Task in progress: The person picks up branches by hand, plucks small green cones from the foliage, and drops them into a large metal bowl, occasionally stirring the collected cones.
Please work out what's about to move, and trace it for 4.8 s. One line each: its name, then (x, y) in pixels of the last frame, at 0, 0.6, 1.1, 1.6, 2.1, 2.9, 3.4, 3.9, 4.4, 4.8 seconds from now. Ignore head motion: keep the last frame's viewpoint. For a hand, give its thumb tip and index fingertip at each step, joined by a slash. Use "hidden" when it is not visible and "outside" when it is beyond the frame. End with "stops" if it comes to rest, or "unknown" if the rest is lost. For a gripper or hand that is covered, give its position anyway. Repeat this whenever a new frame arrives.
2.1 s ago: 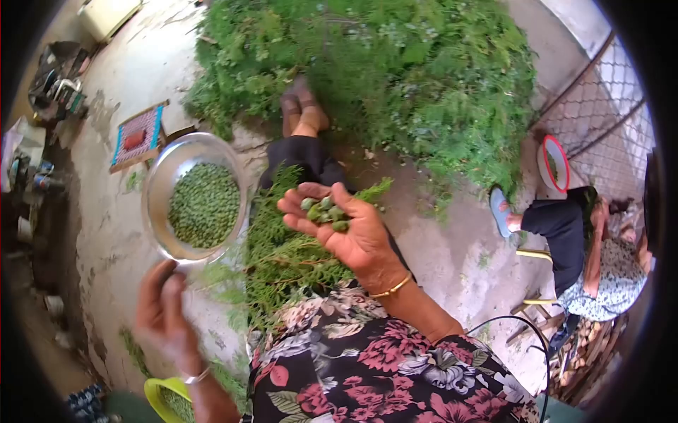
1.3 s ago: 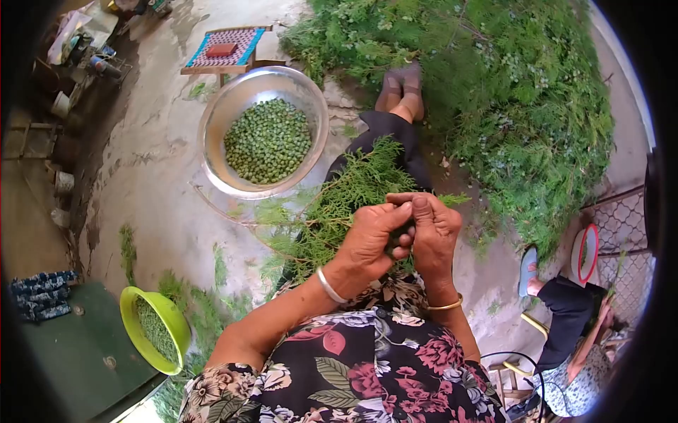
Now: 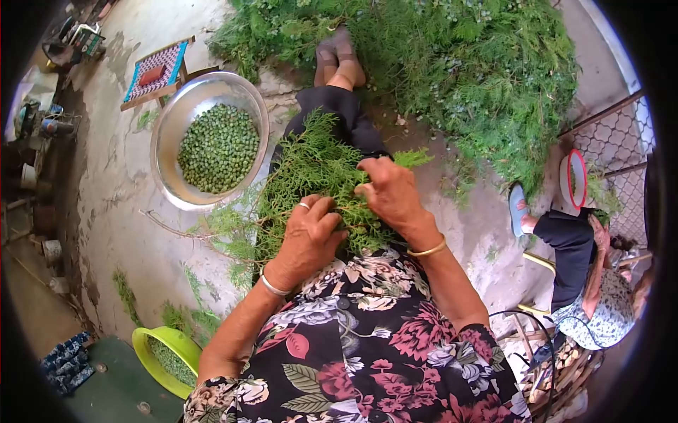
green cypress branch: (316, 192) (322, 191) (339, 197) (341, 196) (340, 195) (334, 195) stops
left hand: (339, 233)/(338, 216) (344, 197)/(350, 177) (345, 196)/(342, 194) (338, 203)/(332, 194) (338, 205)/(336, 199) (330, 204)/(329, 200) (332, 206)/(331, 204) (338, 210)/(336, 205) (328, 204)/(326, 202) (330, 206)/(328, 204)
right hand: (364, 183)/(366, 169) (371, 193)/(368, 181) (420, 163)/(417, 149) (373, 198)/(380, 187) (373, 187)/(373, 197) (362, 198)/(366, 189) (362, 188)/(369, 191) (385, 177)/(385, 196) (357, 208)/(368, 210) (365, 194)/(374, 194)

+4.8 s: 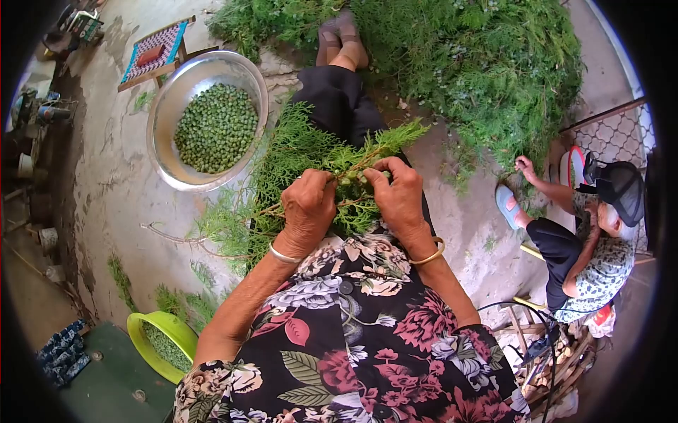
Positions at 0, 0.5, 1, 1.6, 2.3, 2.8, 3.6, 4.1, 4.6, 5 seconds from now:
handful of small green cones: hidden hidden hidden (381, 192) hidden hidden (390, 181) (390, 178) stops
right hand: (367, 171)/(377, 171) (372, 176)/(373, 186) (357, 180)/(362, 186) (379, 179)/(368, 187) (337, 185)/(353, 174) (341, 184)/(351, 181) (363, 174)/(367, 167) (368, 183)/(370, 193) (377, 174)/(373, 176) (372, 167)/(379, 168)

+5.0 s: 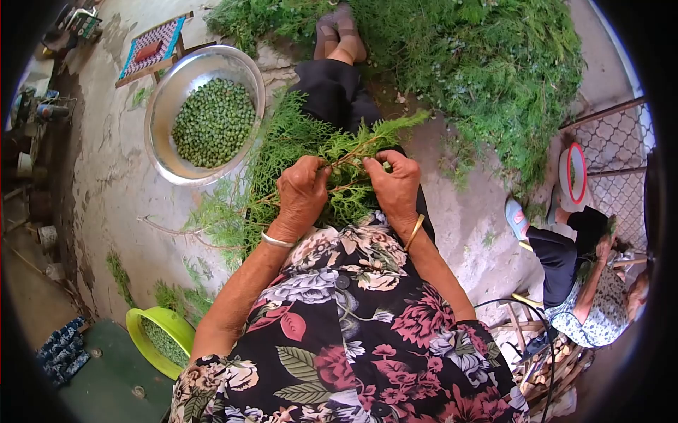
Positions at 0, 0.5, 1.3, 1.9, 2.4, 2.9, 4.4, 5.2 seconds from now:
green cypress branch: (333, 164) (332, 161) (327, 162) (293, 168) (301, 165) (315, 146) (328, 157) (324, 156)
handful of small green cones: (387, 166) (388, 191) (380, 170) (372, 152) hidden hidden hidden hidden
left hand: (327, 170)/(321, 167) (325, 167)/(319, 166) (326, 169)/(322, 167) (328, 171)/(324, 169) (327, 170)/(319, 170) (314, 154)/(315, 158) (320, 161)/(326, 167) (313, 160)/(318, 166)
right hand: (367, 159)/(374, 160) (380, 174)/(374, 175) (339, 169)/(339, 172) (375, 131)/(353, 126) outside/(273, 28) (332, 191)/(331, 177) (344, 141)/(336, 162) (336, 159)/(335, 164)

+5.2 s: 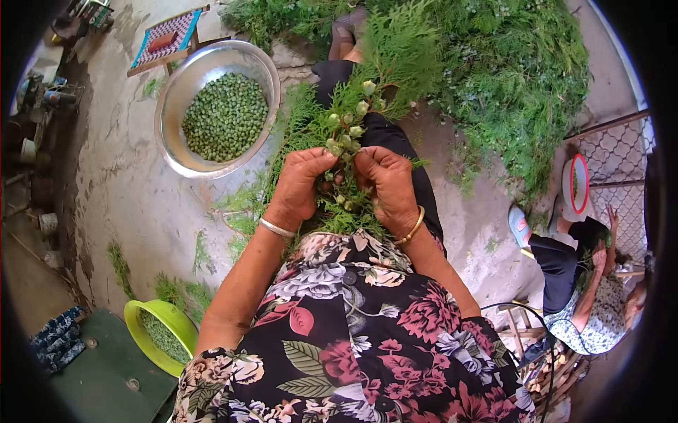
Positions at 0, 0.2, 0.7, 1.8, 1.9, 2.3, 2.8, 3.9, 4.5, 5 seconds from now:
green cypress branch: (345, 152) (335, 144) (343, 150) (345, 152) (344, 151) (343, 149) (345, 151) (336, 142) stops
handful of small green cones: hidden (396, 150) hidden hidden (376, 140) (383, 135) (371, 159) (377, 168) (361, 158) (379, 151)
right hand: (357, 156)/(355, 160) (406, 141)/(391, 140) (351, 142)/(348, 142) (361, 145)/(364, 139) (354, 139)/(363, 128) (387, 119)/(378, 126) (349, 147)/(351, 134) (377, 139)/(368, 142) (333, 149)/(342, 146) (343, 144)/(344, 142)

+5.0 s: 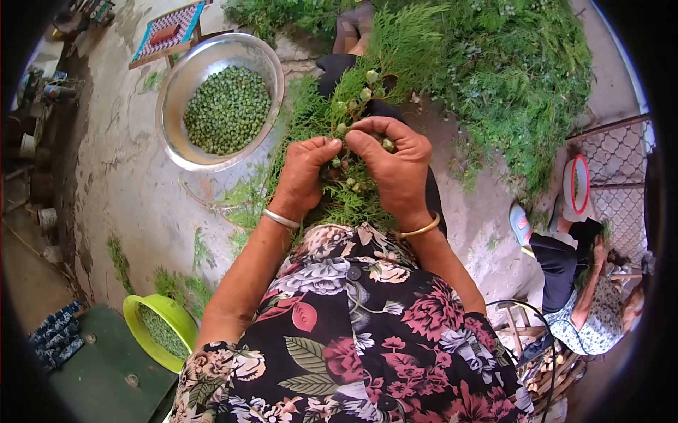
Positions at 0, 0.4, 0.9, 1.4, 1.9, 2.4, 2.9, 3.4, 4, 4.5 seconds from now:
green cypress branch: (345, 137) (347, 138) (346, 146) (339, 140) (353, 138) (355, 137) (351, 135) (359, 137) (364, 139) (356, 138)
handful of small green cones: (388, 144) (383, 139) (359, 71) hidden hidden hidden hidden hidden hidden hidden
handful of small green cones: hidden hidden hidden hidden hidden hidden (461, 85) hidden hidden (481, 111)
right hand: (352, 136)/(353, 134) (357, 125)/(362, 125) (360, 26)/(335, 25) outside (368, 117)/(383, 96) (376, 118)/(386, 106) (465, 77)/(452, 80) (396, 103)/(387, 106) (398, 111)/(405, 117) (496, 97)/(484, 96)

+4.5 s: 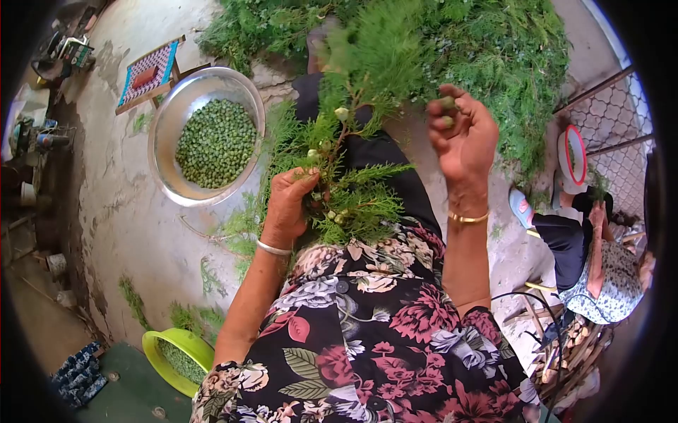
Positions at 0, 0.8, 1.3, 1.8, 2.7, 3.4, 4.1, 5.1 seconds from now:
handful of small green cones: (447, 110) (435, 112) (426, 113) hidden hidden hidden (333, 149) (356, 175)
right hand: (460, 92)/(447, 94) (360, 119)/(366, 119) (435, 89)/(421, 91) (337, 152)/(337, 138) (340, 165)/(349, 151) (339, 156)/(331, 147) (342, 155)/(335, 138) (331, 174)/(332, 164)

